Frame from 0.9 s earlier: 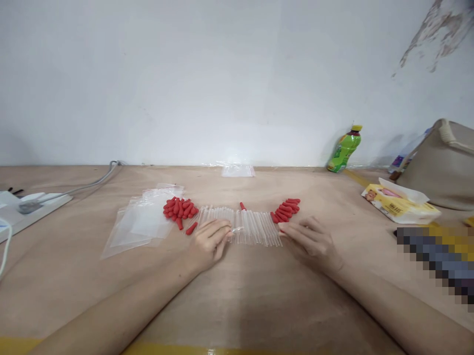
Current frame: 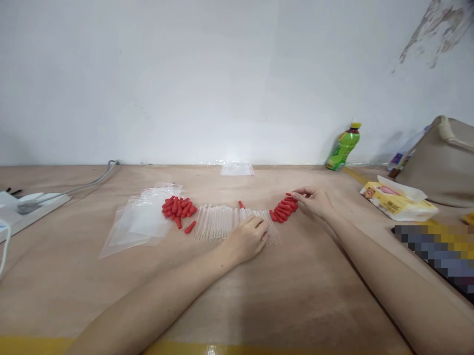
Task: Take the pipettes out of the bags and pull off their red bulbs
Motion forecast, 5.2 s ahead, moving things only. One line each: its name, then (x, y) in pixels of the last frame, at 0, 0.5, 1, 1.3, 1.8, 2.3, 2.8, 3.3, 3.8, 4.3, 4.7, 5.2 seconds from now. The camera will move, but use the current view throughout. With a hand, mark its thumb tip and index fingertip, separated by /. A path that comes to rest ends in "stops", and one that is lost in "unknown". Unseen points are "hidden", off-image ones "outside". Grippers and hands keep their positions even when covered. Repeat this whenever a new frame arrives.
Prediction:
red rubber bulb: (241, 204) (241, 204) (241, 204) (240, 207) (267, 212) (262, 241) (269, 238) (275, 234) (282, 230) (303, 182) (295, 190) (293, 197)
clear glass pipette tube: (243, 214) (243, 214) (243, 214) (242, 223) (248, 216) (249, 242) (248, 243) (249, 244) (231, 225) (251, 217) (272, 227) (273, 228)
left hand: (268, 232)/(267, 231) (276, 246)/(268, 227) (233, 239)/(239, 230) (234, 240)/(239, 230) (231, 238)/(236, 219) (245, 247)/(251, 237) (244, 246)/(248, 243) (242, 247)/(246, 243) (224, 231)/(229, 229) (251, 222)/(261, 219) (265, 227)/(272, 225) (278, 245)/(277, 222)
right hand: (292, 193)/(292, 194) (295, 192)/(293, 196) (258, 196)/(260, 202) (238, 203)/(246, 201) (266, 213)/(263, 210) (264, 243)/(257, 238) (261, 245)/(255, 244) (264, 246)/(259, 244) (284, 231)/(279, 225) (301, 183)/(303, 185) (298, 192)/(298, 190) (295, 194)/(295, 195)

